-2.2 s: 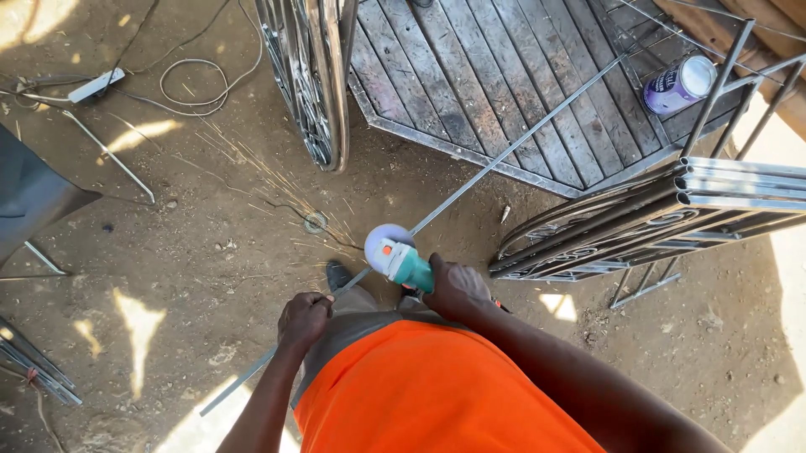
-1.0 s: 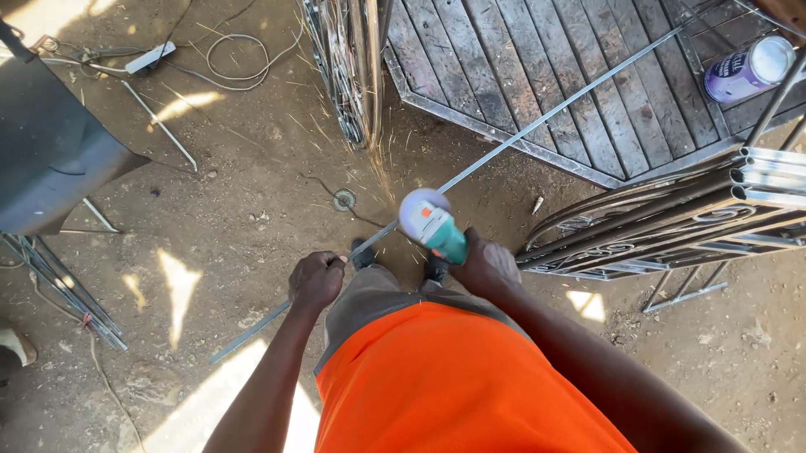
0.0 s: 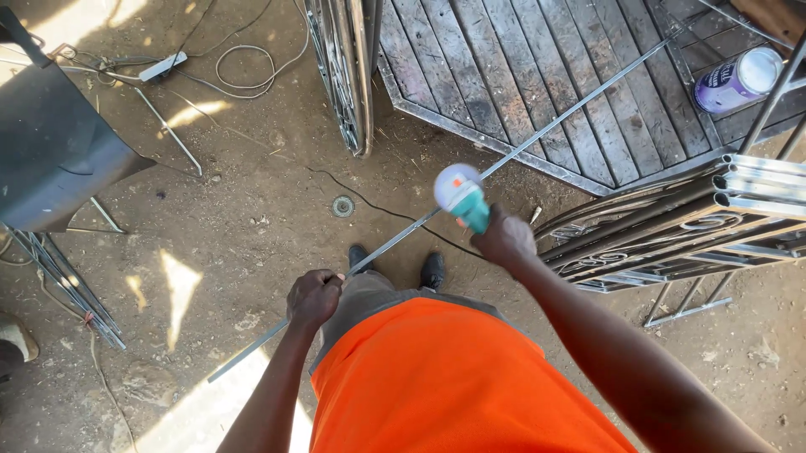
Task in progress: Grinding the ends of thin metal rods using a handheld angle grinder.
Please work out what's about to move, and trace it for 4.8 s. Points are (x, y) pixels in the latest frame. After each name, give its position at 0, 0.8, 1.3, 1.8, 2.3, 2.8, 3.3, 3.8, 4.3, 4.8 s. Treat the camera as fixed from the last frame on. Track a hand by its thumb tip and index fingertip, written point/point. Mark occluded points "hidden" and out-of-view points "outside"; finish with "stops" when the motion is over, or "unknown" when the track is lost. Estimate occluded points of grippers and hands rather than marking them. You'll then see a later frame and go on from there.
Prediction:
teal angle grinder: (470, 208) (416, 247) (413, 231) (484, 180) (477, 185) (419, 205) (438, 222) (424, 223) (442, 222) (446, 224)
long thin metal rod: (438, 209) (439, 201) (431, 195) (428, 199) (432, 191) (434, 182) (418, 176) (417, 172) (425, 170) (423, 174)
left hand: (337, 281)/(342, 296) (335, 273)/(340, 288) (332, 265)/(337, 281) (324, 269)/(330, 285) (325, 257)/(330, 272) (321, 255)/(329, 263) (312, 243)/(318, 256) (311, 238)/(313, 255) (316, 242)/(320, 259) (316, 248)/(319, 265)
right hand: (470, 243)/(486, 222) (425, 277)/(438, 247) (420, 265)/(437, 239) (479, 212)/(501, 193) (474, 219)/(492, 195) (432, 234)/(443, 208) (437, 257)/(443, 237) (412, 256)/(420, 241) (427, 252)/(436, 240) (432, 256)/(439, 246)

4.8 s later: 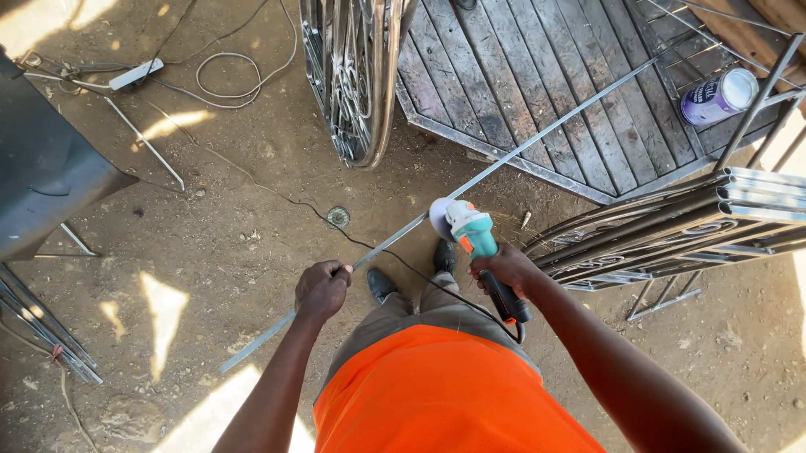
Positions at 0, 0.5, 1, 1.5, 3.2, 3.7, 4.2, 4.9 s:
teal angle grinder: (480, 242) (494, 234) (487, 237) (478, 244) (625, 265) (627, 250) (654, 223) (647, 192)
long thin metal rod: (456, 193) (482, 186) (471, 190) (468, 196) hidden hidden (519, 122) (597, 68)
left hand: (349, 271)/(353, 288) (360, 276)/(364, 293) (374, 262)/(378, 279) (377, 266)/(381, 281) unknown
right hand: (470, 274)/(471, 262) (485, 265)/(487, 253) (483, 271)/(483, 256) (481, 280)/(481, 262) (596, 282)/(598, 281) (599, 270)/(608, 260) (628, 238)/(632, 236) (620, 210)/(627, 209)

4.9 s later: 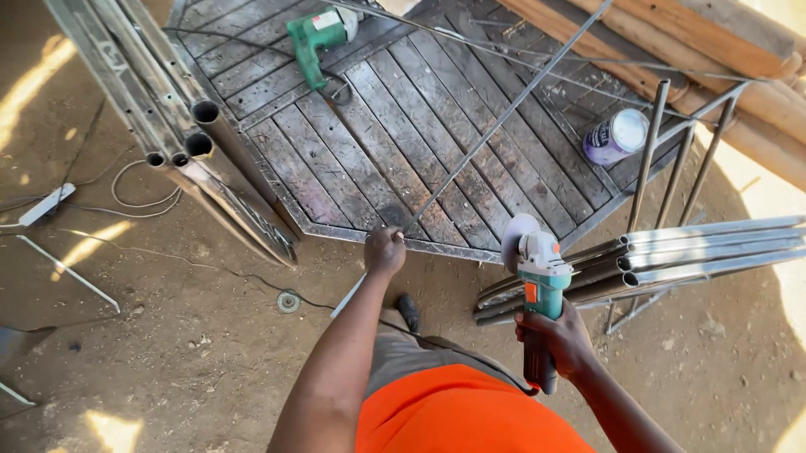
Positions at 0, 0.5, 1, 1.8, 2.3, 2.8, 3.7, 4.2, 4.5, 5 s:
teal angle grinder: (542, 292) (520, 271) (510, 250) (497, 219) (456, 259) (414, 307) (426, 288) (466, 243) (421, 286) (440, 259)
long thin metal rod: (485, 141) (475, 169) (485, 160) (497, 149) (488, 167) (482, 179) (498, 164) (497, 157) (502, 149) (502, 148)
left hand: (397, 233)/(400, 230) (337, 301)/(338, 312) (338, 329)/(341, 335) (320, 358)/(323, 366) (330, 358)/(330, 369) (333, 356)/(338, 361) (330, 355)/(333, 359) (318, 355)/(321, 361) (320, 350)/(323, 354) (321, 343)/(323, 351)
right hand: (517, 318)/(528, 310) (497, 295)/(507, 293) (485, 273)/(500, 269) (492, 252)/(505, 231) (467, 293)/(477, 265) (432, 346)/(440, 308) (444, 326)/(454, 292) (475, 279)/(487, 253) (438, 326)/(447, 293) (452, 298)/(461, 268)

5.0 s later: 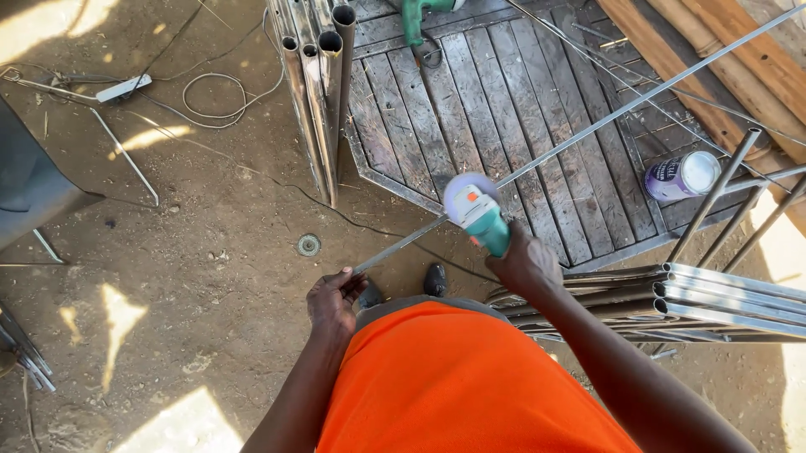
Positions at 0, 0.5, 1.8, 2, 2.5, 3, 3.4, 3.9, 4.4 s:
teal angle grinder: (486, 223) (504, 206) (490, 222) (508, 206) (494, 220) (494, 221) (478, 233) (470, 248) (488, 247)
long thin metal rod: (577, 137) (578, 137) (595, 131) (588, 137) (584, 139) (586, 134) (588, 134) (581, 130) (569, 140)
left hand: (351, 270)/(350, 277) (348, 268)/(346, 276) (353, 266)/(353, 272) (352, 267)/(351, 274) (353, 265)/(351, 274) (353, 259)/(353, 267) (354, 257)/(354, 265) (358, 247)/(356, 255) (361, 252)/(361, 258)
right hand: (486, 261)/(502, 238) (501, 245)/(520, 226) (495, 256)/(509, 235) (507, 241)/(524, 225) (493, 257)/(510, 237) (494, 259)/(511, 240) (479, 272)/(496, 251) (465, 290)/(469, 265) (481, 284)/(483, 263)

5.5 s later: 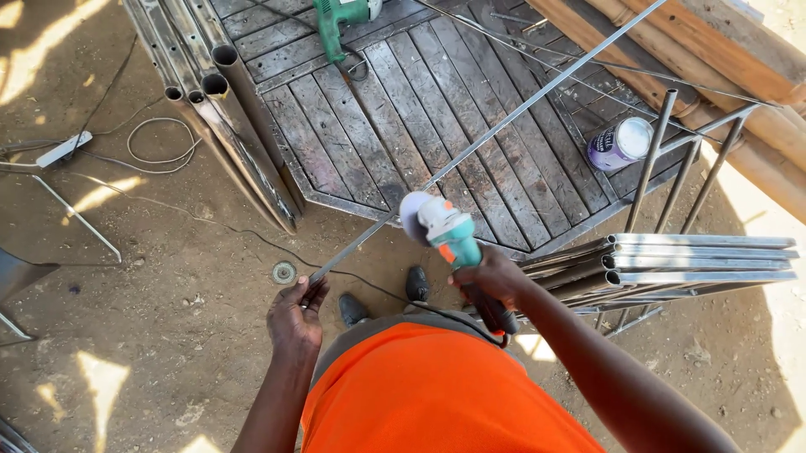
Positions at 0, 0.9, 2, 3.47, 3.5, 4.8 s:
teal angle grinder: (458, 245) (472, 231) (480, 228) (490, 206) (484, 208) (445, 223)
long thin metal rod: (485, 137) (491, 137) (505, 133) (505, 134) (503, 136) (489, 144)
left hand: (303, 280)/(305, 286) (309, 289)/(311, 289) (321, 293)/(322, 303) (321, 282)/(324, 289) stops
right hand: (454, 281)/(455, 265) (466, 265)/(469, 250) (481, 264)/(480, 251) (484, 241)/(500, 218) (480, 245)/(497, 221) (450, 260)/(464, 236)

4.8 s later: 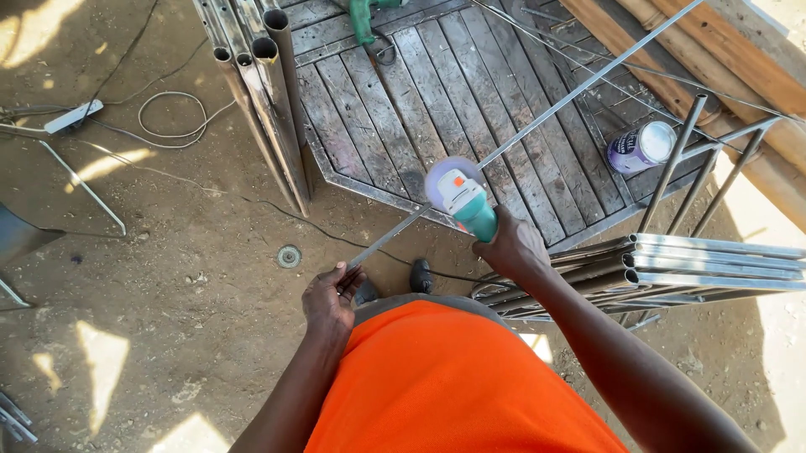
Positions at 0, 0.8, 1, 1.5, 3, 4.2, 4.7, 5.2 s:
teal angle grinder: (472, 210) (434, 243) (444, 227) (429, 246) (430, 243) (447, 234) (448, 217) (424, 236)
right hand: (475, 247)/(490, 224) (442, 283)/(455, 251) (449, 270)/(467, 242) (443, 284)/(453, 252) (441, 286)/(457, 252) (446, 273)/(467, 250) (452, 253)/(471, 231) (435, 276)/(449, 245)

